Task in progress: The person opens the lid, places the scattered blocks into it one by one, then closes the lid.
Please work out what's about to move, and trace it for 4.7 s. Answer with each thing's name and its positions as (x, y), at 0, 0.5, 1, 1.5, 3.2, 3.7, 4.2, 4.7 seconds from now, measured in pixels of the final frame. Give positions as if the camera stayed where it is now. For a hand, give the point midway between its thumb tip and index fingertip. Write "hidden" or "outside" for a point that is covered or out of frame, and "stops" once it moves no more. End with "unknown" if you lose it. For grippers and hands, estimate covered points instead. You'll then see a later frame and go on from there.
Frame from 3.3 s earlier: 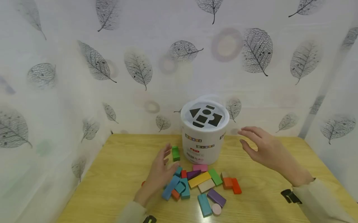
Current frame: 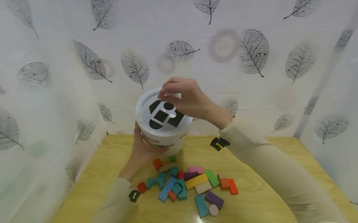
white toy bucket: (164, 129) (134, 137) (123, 149) (116, 163) (145, 159) stops
white shape-sorter lid: (164, 112) (131, 121) (115, 134) (108, 146) (139, 140) stops
left hand: (154, 132) (123, 142) (110, 154) (103, 166) unknown
right hand: (161, 99) (124, 108) (103, 120) (97, 137) (135, 133) (166, 137) (168, 133) (169, 129)

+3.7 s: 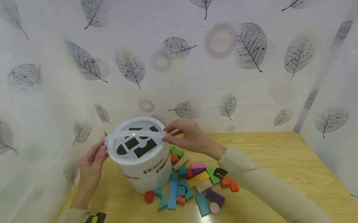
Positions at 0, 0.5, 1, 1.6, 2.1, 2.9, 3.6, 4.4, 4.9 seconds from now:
white shape-sorter lid: (136, 140) (137, 140) (137, 140) (137, 140) (137, 140) (137, 140) (134, 138) (149, 134) (208, 124)
left hand: (105, 143) (106, 140) (110, 137) (114, 136) (112, 141) (130, 161) (134, 163) (131, 162) (130, 162)
right hand: (163, 137) (165, 132) (167, 128) (167, 132) (168, 127) (150, 119) (148, 118) (175, 120) (233, 128)

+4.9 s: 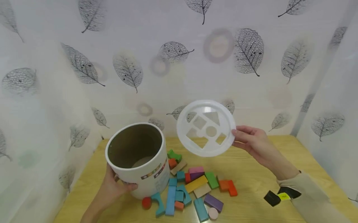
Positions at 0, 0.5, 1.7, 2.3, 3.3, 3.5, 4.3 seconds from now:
white shape-sorter lid: (206, 128) (245, 141) (262, 158) (261, 161) stops
right hand: (231, 132) (268, 149) (265, 177) (264, 182) (211, 221) stops

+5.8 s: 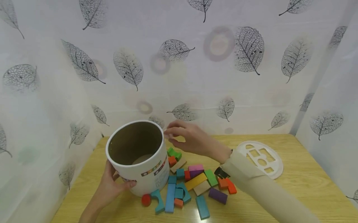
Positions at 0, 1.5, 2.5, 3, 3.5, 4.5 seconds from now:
pale pink cylinder block: (167, 136) (136, 142) hidden hidden hidden hidden
red cylinder block: (146, 200) (146, 200) (146, 200) (154, 195) (165, 190) hidden
right hand: (167, 140) (135, 139) outside outside (183, 208) (175, 200)

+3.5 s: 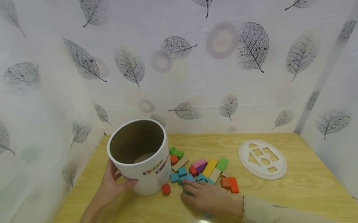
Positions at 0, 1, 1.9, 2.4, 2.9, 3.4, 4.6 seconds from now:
red cylinder block: (166, 189) hidden (189, 169) (202, 145) (190, 130) (166, 125) (138, 132)
right hand: (185, 207) (177, 199) (186, 174) (200, 149) (188, 136) (163, 131) (135, 136)

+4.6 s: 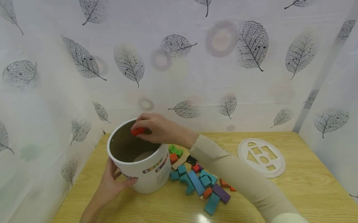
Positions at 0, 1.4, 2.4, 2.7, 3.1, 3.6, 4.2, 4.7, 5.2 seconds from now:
red cylinder block: (138, 131) hidden (146, 156) stops
teal rectangular block: (212, 204) (212, 204) (210, 205) (209, 202) (210, 202) (211, 181) (204, 152) (197, 129) (184, 125)
right hand: (135, 135) (180, 136) (210, 210) (210, 206) (208, 207) (208, 189) (202, 156) (194, 134) (182, 129)

